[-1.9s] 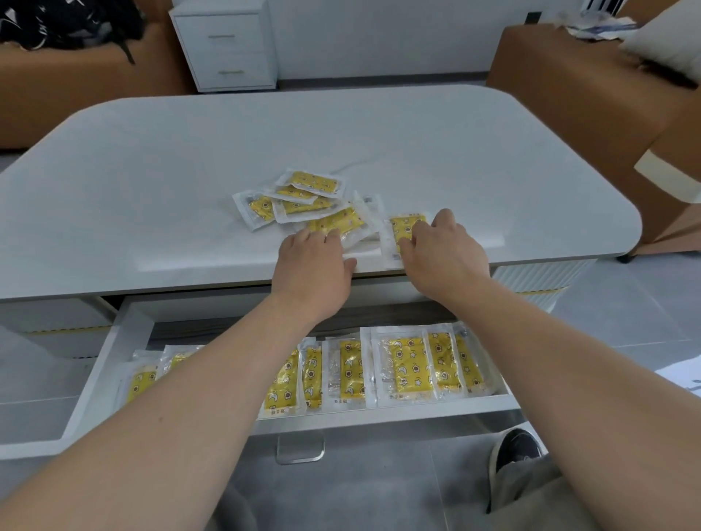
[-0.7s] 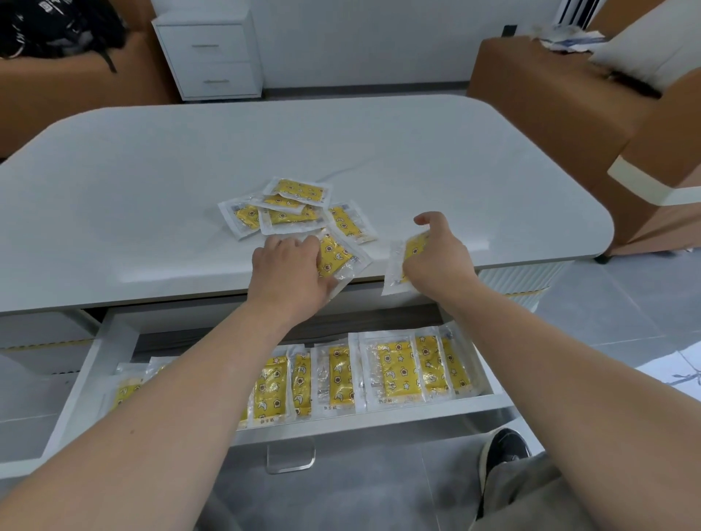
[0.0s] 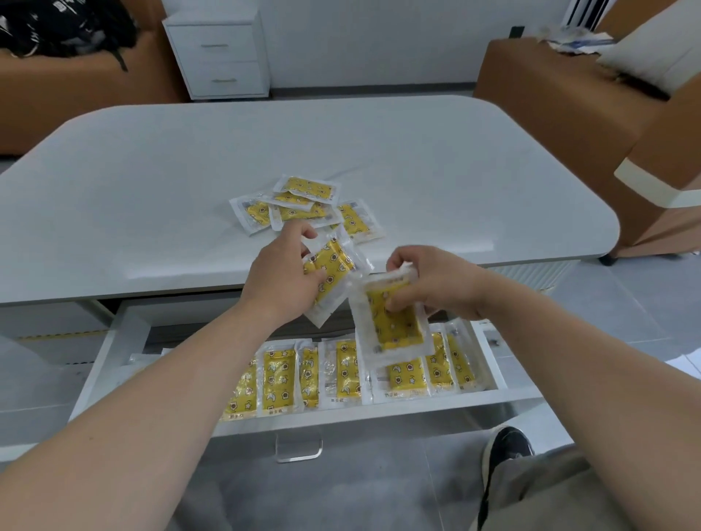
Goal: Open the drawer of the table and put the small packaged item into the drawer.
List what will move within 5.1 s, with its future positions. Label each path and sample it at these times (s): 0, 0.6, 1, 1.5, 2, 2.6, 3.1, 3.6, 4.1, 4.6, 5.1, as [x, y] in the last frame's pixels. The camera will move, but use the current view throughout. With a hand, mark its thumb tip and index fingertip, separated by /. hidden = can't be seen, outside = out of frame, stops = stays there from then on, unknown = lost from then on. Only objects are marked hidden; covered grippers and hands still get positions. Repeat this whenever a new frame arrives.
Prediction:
yellow packet in clear wrapper: [393, 315] [370, 370] [379, 370] stops
yellow packet in clear wrapper: [330, 269] [302, 293] [296, 307] [327, 369] [326, 375] stops
yellow packet in clear wrapper: [354, 220] [354, 220] [354, 220] [354, 220] [354, 220] [354, 220] [365, 238] [368, 247] [375, 252] [337, 269] [300, 356]
yellow packet in clear wrapper: [303, 214] [303, 214] [303, 214] [303, 214] [303, 214] [303, 214] [310, 237] [314, 252] [316, 249] [265, 260] [227, 275]
left hand: [327, 270]/[316, 237] [300, 284]/[283, 254] [298, 312]/[301, 295] [277, 306]/[278, 285] [273, 291]/[280, 272] [309, 248]/[295, 222] [312, 255]/[300, 246] [308, 255]/[293, 247] [310, 269]/[292, 226] [269, 255]/[263, 246] [226, 258]/[219, 252]
right hand: [388, 308]/[390, 282] [368, 362]/[362, 333] [347, 319]/[340, 285] [333, 351]/[334, 339] [331, 352]/[332, 324] [342, 247]/[353, 224] [354, 241]/[370, 241] [359, 254]/[377, 233] [365, 264]/[371, 231] [332, 266]/[343, 215] [299, 356]/[299, 337]

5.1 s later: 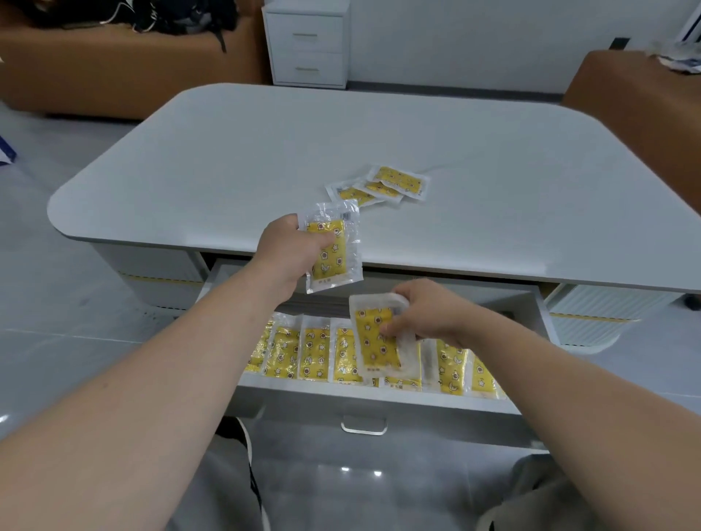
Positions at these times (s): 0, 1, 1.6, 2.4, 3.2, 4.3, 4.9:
yellow packet in clear wrapper: [379, 336] [384, 356] stops
yellow packet in clear wrapper: [330, 249] [346, 296] [343, 350] stops
yellow packet in clear wrapper: [354, 195] [354, 195] [354, 195] [354, 195] [359, 215] [345, 259] [346, 253]
yellow packet in clear wrapper: [382, 189] [382, 189] [382, 189] [382, 189] [382, 189] [392, 233] [409, 241]
left hand: [333, 232]/[329, 225] [357, 290]/[349, 280] [328, 281]/[318, 284] [340, 222]/[339, 217] [355, 224]/[350, 228] [346, 239]/[334, 223] [355, 236]/[348, 207]
right hand: [382, 336]/[382, 318] [375, 310]/[372, 270] [351, 342]/[355, 323] [393, 271]/[384, 275] [384, 217]/[383, 201] [393, 238]/[406, 237] [400, 248]/[417, 233]

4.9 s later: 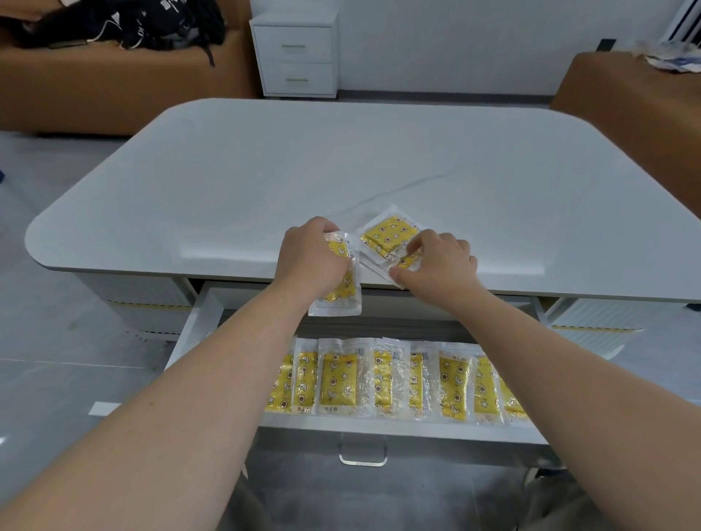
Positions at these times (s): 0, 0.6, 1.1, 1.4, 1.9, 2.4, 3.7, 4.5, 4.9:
yellow packet in clear wrapper: [337, 275] [347, 277] [335, 281] [313, 295] [279, 367] [301, 389] stops
yellow packet in clear wrapper: [403, 258] [404, 263] [406, 270] [417, 278] [350, 308] [326, 341] [272, 386] stops
left hand: [345, 257]/[338, 227] [346, 248]/[337, 225] [341, 257]/[337, 232] [320, 267]/[323, 246] [291, 355]/[297, 327] [307, 366]/[306, 350] [226, 322]/[221, 306] [357, 250]/[366, 228] [394, 250]/[377, 267]
right hand: [394, 268]/[410, 250] [443, 263]/[441, 247] [433, 284]/[411, 273] [411, 273]/[419, 266] [355, 290]/[356, 287] [334, 321]/[337, 302] [270, 367]/[280, 342] [418, 277]/[410, 277] [442, 272]/[435, 274]

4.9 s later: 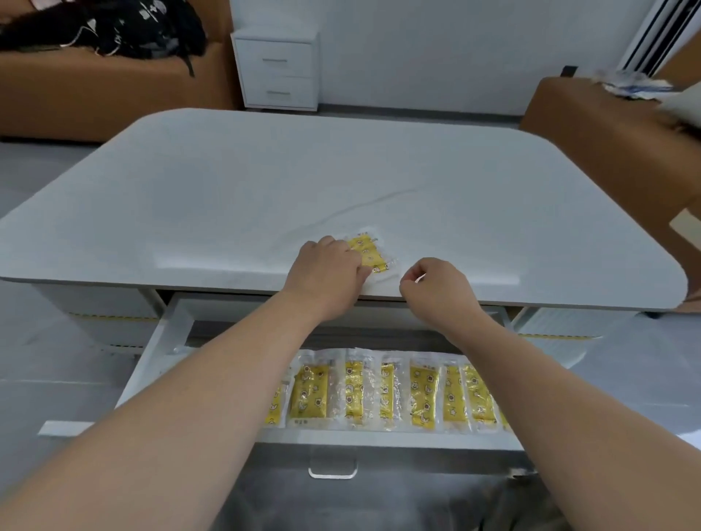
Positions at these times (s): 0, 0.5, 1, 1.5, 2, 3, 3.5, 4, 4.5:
white table drawer: [333, 441] [333, 441] [333, 441] [333, 441] [333, 441] [333, 441] [338, 385] [340, 326] [341, 310]
yellow packet in clear wrapper: [365, 254] [364, 294] [263, 343] [179, 383] [174, 392] [191, 375] [191, 375] hidden hidden
left hand: [364, 261]/[347, 278] [360, 297]/[358, 286] [263, 322]/[255, 301] [192, 361]/[191, 332] [195, 372]/[192, 340] [306, 475]/[343, 343] [323, 398]/[327, 278] [326, 324]/[320, 279] [317, 310]/[314, 274]
right hand: [411, 282]/[403, 284] [368, 284]/[370, 301] [271, 359]/[273, 347] [205, 377]/[227, 338] [218, 381]/[224, 352] [392, 482]/[385, 374] [405, 400]/[408, 287] [396, 322]/[407, 278] [402, 298]/[412, 269]

